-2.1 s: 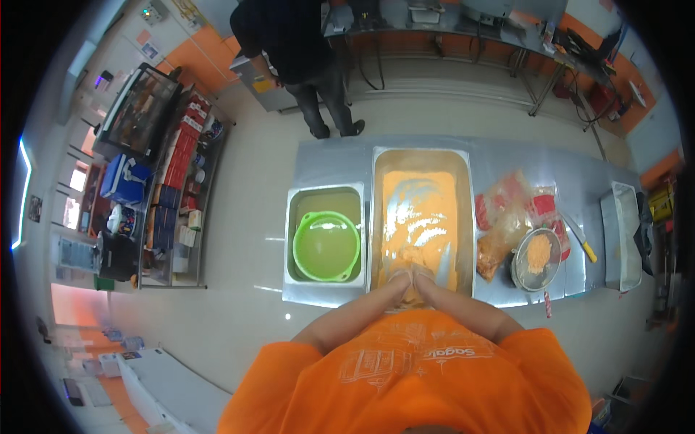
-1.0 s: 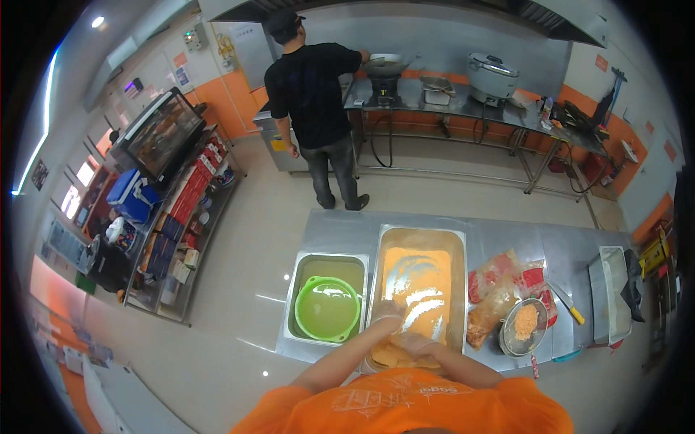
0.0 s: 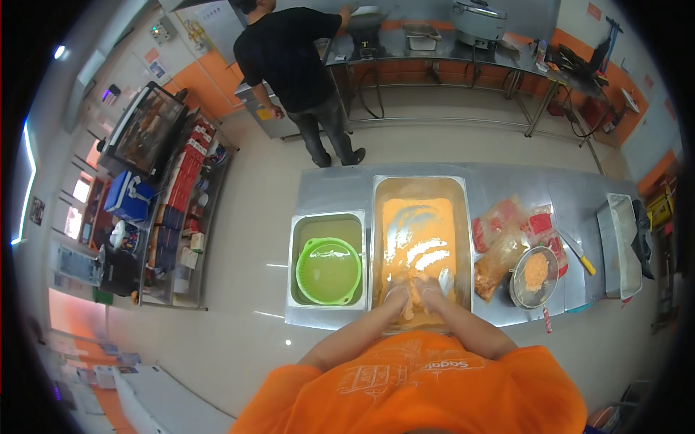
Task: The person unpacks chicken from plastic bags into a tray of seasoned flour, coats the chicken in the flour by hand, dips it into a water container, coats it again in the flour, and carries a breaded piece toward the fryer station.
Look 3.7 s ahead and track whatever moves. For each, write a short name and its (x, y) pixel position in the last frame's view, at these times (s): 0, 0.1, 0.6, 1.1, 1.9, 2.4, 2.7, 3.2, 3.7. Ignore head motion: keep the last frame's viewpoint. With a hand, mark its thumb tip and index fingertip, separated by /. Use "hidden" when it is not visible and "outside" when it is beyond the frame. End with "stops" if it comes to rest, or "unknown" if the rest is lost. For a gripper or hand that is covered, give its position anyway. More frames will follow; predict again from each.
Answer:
flour-coated chicken piece: (409, 304) (410, 306) hidden hidden hidden (415, 276) (412, 278) (408, 280) (404, 283)
flour-coated chicken piece: hidden (421, 280) (408, 265) (428, 296) hidden hidden hidden hidden (421, 271)
left hand: (408, 289)/(409, 291) (406, 289)/(405, 291) (399, 290)/(400, 289) (407, 285)/(406, 286) (407, 288)/(414, 290) (392, 303)/(392, 301) (392, 286)/(391, 285) (401, 310)/(399, 310) (402, 300)/(400, 301)
right hand: (415, 277)/(418, 281) (420, 274)/(427, 276) (408, 268)/(406, 256) (428, 275)/(430, 280) (415, 288)/(415, 291) (424, 266)/(428, 260) (408, 296)/(413, 292) (417, 298)/(413, 298) (419, 272)/(430, 272)

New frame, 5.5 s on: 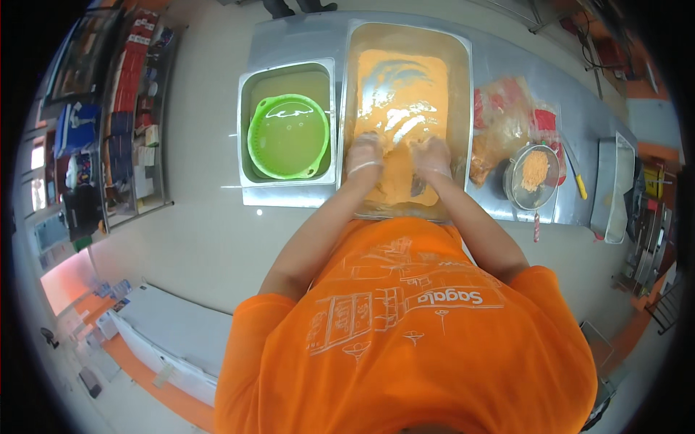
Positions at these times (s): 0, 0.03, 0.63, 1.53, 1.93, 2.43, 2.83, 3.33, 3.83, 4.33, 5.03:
flour-coated chicken piece: hidden hidden hidden (389, 163) (380, 146) (382, 190) (387, 189) (391, 188) (398, 154) (384, 188) (391, 173)
left hand: (373, 150)/(372, 145) (374, 150)/(374, 145) (373, 155)/(370, 150) (384, 147)/(380, 152) (378, 173)/(374, 173) (374, 148)/(374, 147) (378, 177)/(378, 170) (385, 158)/(381, 150) (378, 172)/(380, 168) (371, 157)/(370, 156) (377, 163)/(376, 160)
right hand: (410, 143)/(414, 151) (414, 142)/(420, 152) (397, 167)/(400, 167) (400, 144)/(397, 145) (387, 121)/(396, 123) (391, 155)/(394, 163) (384, 182)/(382, 182) (398, 154)/(396, 156) (415, 125)/(418, 127) (407, 169)/(410, 165) (401, 150)/(409, 152)

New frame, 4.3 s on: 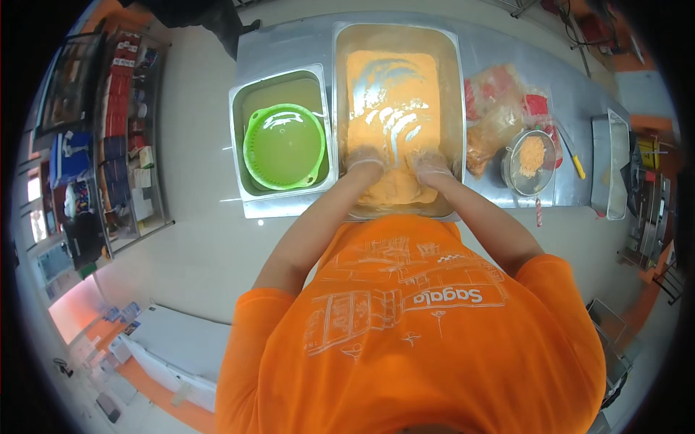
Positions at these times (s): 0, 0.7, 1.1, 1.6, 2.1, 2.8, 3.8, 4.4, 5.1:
flour-coated chicken piece: (386, 188) (390, 172) (381, 151) (380, 191) hidden hidden hidden hidden (373, 192)
flour-coated chicken piece: hidden (402, 160) (386, 124) (401, 171) hidden hidden hidden hidden hidden
left hand: (370, 158)/(368, 156) (376, 164)/(375, 160) (385, 177)/(379, 181) (374, 153)/(375, 146) (371, 164)/(379, 167) (367, 164)/(366, 164) (377, 173)/(377, 172) (372, 160)/(372, 163) (377, 148)/(377, 144)
right hand: (406, 167)/(409, 163) (399, 148)/(407, 149) (384, 123)/(389, 123) (396, 147)/(404, 157) (381, 154)/(374, 160) (388, 131)/(393, 134) (391, 167)/(389, 166) (401, 143)/(412, 141) (385, 179)/(381, 170)

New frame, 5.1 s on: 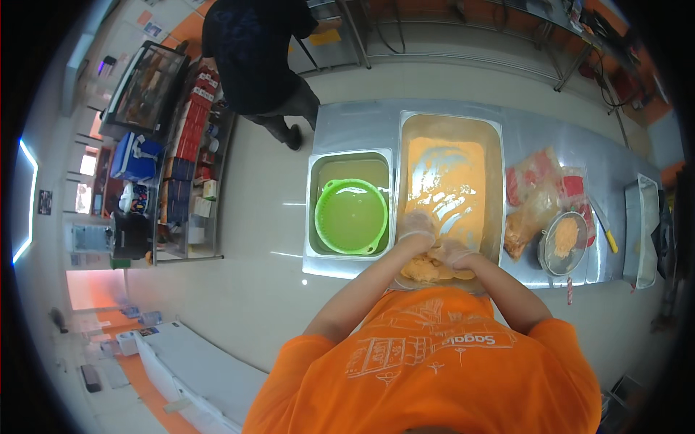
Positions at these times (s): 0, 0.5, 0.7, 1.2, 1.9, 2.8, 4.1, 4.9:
flour-coated chicken piece: (419, 269) hidden hidden hidden (426, 269) (440, 257) hidden (426, 251)
left hand: (428, 230)/(428, 226) (433, 252)/(433, 252) (438, 244)/(439, 247) (432, 234)/(429, 231) (432, 226)/(432, 224) (439, 235)/(440, 237) (425, 241)/(422, 241) (427, 231)/(427, 232)
right hand: (432, 258)/(429, 250) (433, 259)/(431, 257) (426, 247)/(422, 247) (453, 226)/(456, 219) (433, 248)/(438, 244) (444, 226)/(436, 231) (451, 250)/(453, 250) (436, 224)/(442, 224)

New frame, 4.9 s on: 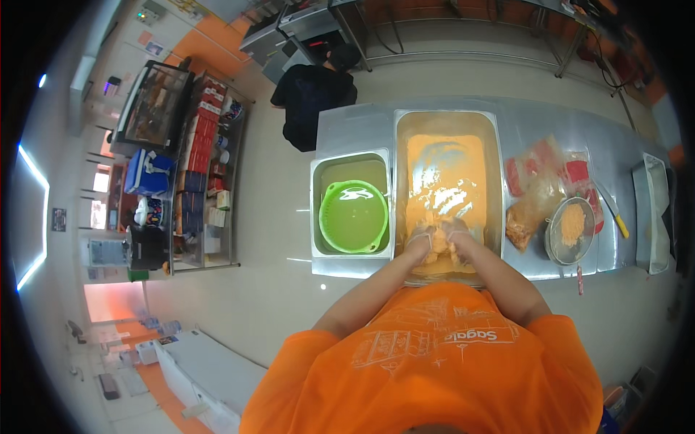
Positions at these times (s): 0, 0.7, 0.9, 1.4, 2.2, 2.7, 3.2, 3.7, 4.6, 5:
flour-coated chicken piece: (432, 247) (438, 216) (438, 220) (438, 230) (437, 242) (436, 226) (434, 238) (434, 208) (427, 210) (427, 210)
flour-coated chicken piece: (441, 234) hidden hidden hidden (446, 223) (444, 223) (454, 235) (454, 204) (457, 211) (457, 211)
left hand: (432, 228)/(432, 228) (427, 260)/(427, 260) (423, 238)/(420, 236) (430, 243)/(430, 242) (431, 233)/(431, 229) (421, 240)/(422, 238) (429, 236)/(421, 234) (423, 211)/(422, 209) (429, 246)/(430, 245) (428, 216)/(428, 210)
right hand: (440, 220)/(447, 219) (441, 207)/(445, 199) (435, 244)/(437, 237) (440, 252)/(441, 254) (443, 227)/(449, 229) (444, 231)/(447, 212) (476, 225)/(477, 221) (468, 207)/(468, 205) (455, 227)/(458, 229) (455, 219)/(458, 209)

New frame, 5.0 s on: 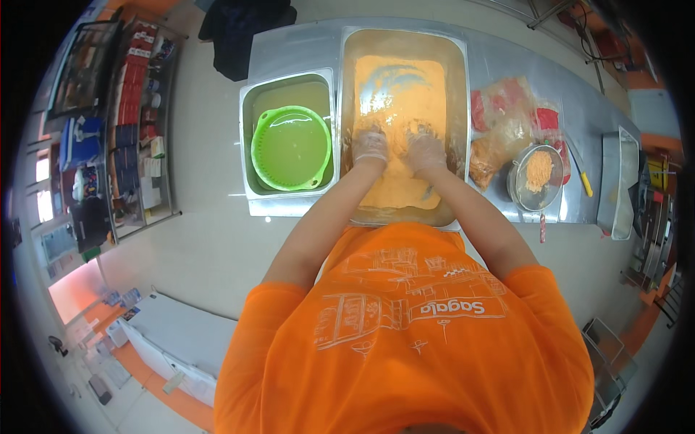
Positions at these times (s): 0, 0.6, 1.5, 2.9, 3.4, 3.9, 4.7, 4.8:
left hand: (377, 144)/(377, 137) (382, 146)/(378, 147) (391, 188)/(390, 190) (380, 136)/(378, 139) (375, 133)/(374, 129) (370, 177)/(372, 172) (378, 169)/(378, 170) (377, 167)/(379, 168)
right hand: (409, 147)/(412, 136) (407, 137)/(417, 139) (389, 185)/(385, 188) (401, 127)/(409, 131) (408, 126)/(406, 122) (419, 171)/(418, 168) (382, 170)/(379, 171) (383, 170)/(382, 171)

